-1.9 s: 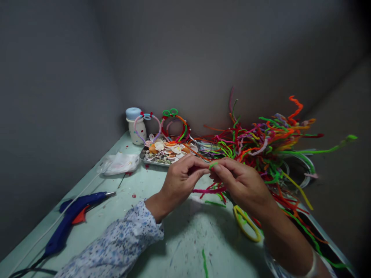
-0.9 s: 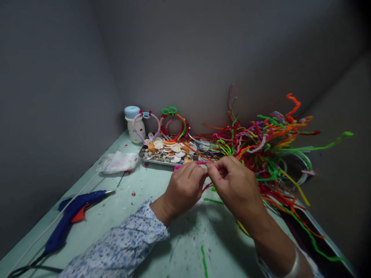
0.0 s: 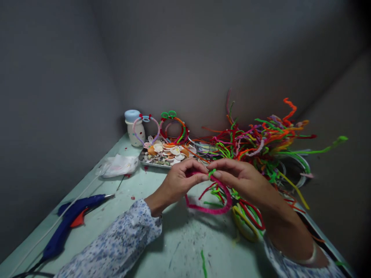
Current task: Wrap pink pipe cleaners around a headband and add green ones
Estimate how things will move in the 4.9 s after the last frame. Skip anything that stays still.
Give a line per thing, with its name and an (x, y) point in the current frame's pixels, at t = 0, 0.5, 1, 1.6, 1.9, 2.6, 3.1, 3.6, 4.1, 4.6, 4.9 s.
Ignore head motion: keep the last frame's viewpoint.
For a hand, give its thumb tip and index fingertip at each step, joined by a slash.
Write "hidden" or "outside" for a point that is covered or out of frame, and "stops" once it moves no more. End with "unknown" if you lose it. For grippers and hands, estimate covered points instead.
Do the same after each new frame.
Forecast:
pink pipe cleaner headband: (209, 192) (206, 184) (205, 184) (204, 183) (203, 181) (203, 184) (204, 186) (203, 189) (204, 186) (203, 187) (194, 182)
short green pipe cleaner piece: (212, 173) (208, 171) (204, 166) (203, 168) (202, 169) (201, 166) (202, 166) (202, 166) (203, 165) (201, 166) (197, 163)
left hand: (209, 177)/(207, 174) (207, 176)/(204, 175) (203, 171)/(202, 172) (203, 166)/(201, 173) (202, 166)/(200, 172) (202, 171)/(202, 169) (203, 172)/(203, 172) (206, 176)/(204, 177) (205, 172)/(204, 169) (204, 173)/(204, 174) (197, 167)/(196, 167)
right hand: (213, 173)/(206, 169) (208, 172)/(206, 173) (206, 172)/(205, 175) (205, 174)/(202, 176) (203, 172)/(203, 177) (205, 171)/(204, 175) (204, 168)/(203, 167) (202, 169)/(205, 174) (209, 166)/(206, 166) (207, 168)/(203, 169) (224, 171)/(221, 173)

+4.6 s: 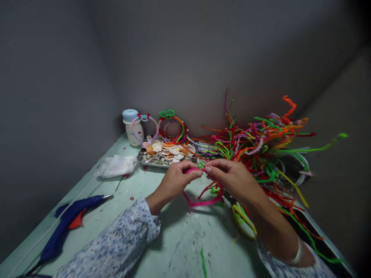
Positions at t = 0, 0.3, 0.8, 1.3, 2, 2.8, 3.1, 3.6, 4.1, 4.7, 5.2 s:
pink pipe cleaner headband: (203, 187) (194, 182) (187, 177) (188, 177) (200, 191) stops
short green pipe cleaner piece: (201, 165) (196, 162) (187, 155) (187, 154) (198, 165) stops
short green pipe cleaner piece: (213, 203) (213, 203) (213, 203) (211, 190) (212, 160) (210, 162) (209, 162) (209, 163) (207, 169) (206, 179) (204, 180)
left hand: (204, 172)/(203, 174) (197, 167)/(196, 166) (187, 158)/(186, 160) (188, 158)/(186, 160) (202, 173)/(200, 172) (204, 173)/(204, 176) (204, 173)/(205, 175) (204, 173)/(205, 177) (204, 171)/(203, 177) (204, 170)/(199, 180) (204, 170)/(200, 179)
right hand: (206, 167)/(203, 168) (224, 171)/(220, 172) (219, 196)/(216, 197) (217, 190)/(217, 196) (211, 164)/(212, 165) (209, 167)/(209, 167) (209, 168)/(209, 168) (209, 169)/(208, 168) (212, 172)/(205, 170) (209, 176)/(203, 176) (208, 175)/(201, 173)

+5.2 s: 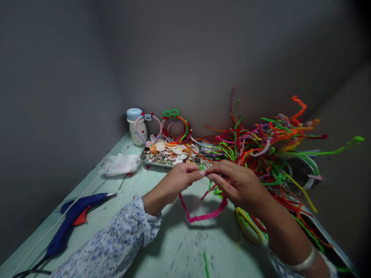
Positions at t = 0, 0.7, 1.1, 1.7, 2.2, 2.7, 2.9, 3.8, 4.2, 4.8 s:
pink pipe cleaner headband: (203, 195) (204, 197) (204, 196) (204, 196) (204, 195) (207, 185) (209, 175) (204, 177) (204, 180) (205, 182)
short green pipe cleaner piece: (201, 167) (203, 168) (203, 169) (207, 174) (204, 171) (206, 163) (211, 156) (202, 157) (202, 161) (200, 162)
short green pipe cleaner piece: (210, 183) (212, 185) (209, 184) (209, 182) (207, 177) (209, 169) (213, 166) (207, 166) (204, 170) (204, 175)
left hand: (208, 172)/(204, 181) (210, 172)/(203, 183) (210, 177)/(206, 182) (210, 188)/(213, 184) (209, 183)/(209, 183) (205, 175)/(204, 165) (201, 168)/(204, 161) (204, 169)/(206, 166) (202, 172)/(204, 168) (201, 174)/(207, 171)
right hand: (213, 177)/(206, 175) (214, 180)/(209, 176) (216, 183)/(212, 183) (218, 186)/(212, 184) (215, 180)/(208, 176) (216, 172)/(210, 167) (217, 165)/(216, 162) (210, 164)/(206, 162) (205, 169)/(204, 164) (205, 167)/(204, 165)

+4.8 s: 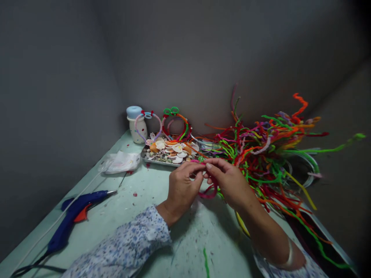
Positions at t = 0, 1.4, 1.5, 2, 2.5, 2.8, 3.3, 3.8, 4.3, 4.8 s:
left hand: (201, 171)/(207, 168) (206, 165)/(209, 167) (207, 166)/(209, 167) (208, 167)/(209, 171) (205, 167)/(207, 170) (205, 167)/(207, 170) (206, 168)/(207, 171) (206, 170)/(206, 174) (210, 175)/(208, 174) (209, 173)/(207, 174)

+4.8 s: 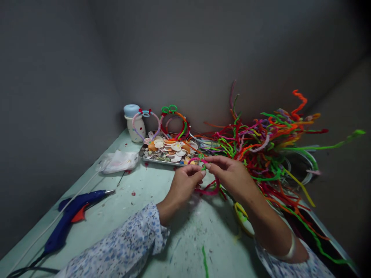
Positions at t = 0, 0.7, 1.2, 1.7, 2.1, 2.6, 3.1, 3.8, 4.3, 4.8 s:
short green pipe cleaner piece: (201, 157) (201, 156) (202, 156) (200, 158) (205, 155) (205, 156) (202, 157) (206, 156) (204, 157) (210, 151)
short green pipe cleaner piece: (204, 168) (204, 168) (204, 167) (204, 169) (208, 167) (207, 168) (204, 169) (207, 169) (206, 168) (211, 164)
left hand: (208, 172)/(205, 173) (206, 173)/(206, 175) (205, 169)/(206, 172) (203, 174)/(201, 176) (205, 171)/(204, 173) (204, 173)/(205, 172) (205, 174)/(204, 176) (203, 173)/(206, 173) (205, 173)/(206, 176) (208, 167)/(205, 159)
right hand: (206, 164)/(203, 160) (208, 165)/(204, 161) (206, 165)/(204, 159) (204, 169)/(204, 161) (209, 167)/(210, 159) (207, 167)/(209, 159) (206, 169)/(207, 162) (208, 167)/(210, 161) (208, 169)/(209, 162) (213, 164)/(213, 158)

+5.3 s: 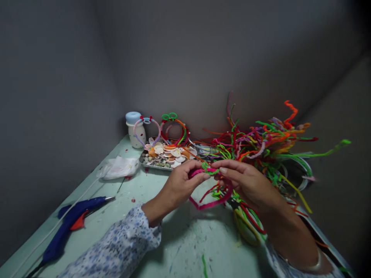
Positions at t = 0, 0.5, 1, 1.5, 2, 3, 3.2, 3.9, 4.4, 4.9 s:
pink pipe cleaner headband: (210, 189) (210, 188) (210, 190) (209, 193) (209, 197) (213, 189) stops
short green pipe cleaner piece: (205, 165) (204, 168) (206, 171) (206, 176) (203, 172) stops
left hand: (210, 174)/(209, 174) (213, 181)/(212, 174) (215, 185)/(213, 178) (211, 183)/(211, 185) (212, 180)/(208, 186) (216, 186)/(213, 179) (216, 185)/(213, 180) (216, 183)/(213, 179) (216, 182)/(214, 178) (216, 179)/(215, 176)
right hand: (219, 168)/(212, 165) (219, 172)/(215, 171) (220, 177)/(215, 176) (219, 183)/(213, 182) (221, 181)/(215, 173) (216, 172)/(214, 172) (218, 171)/(215, 174) stops

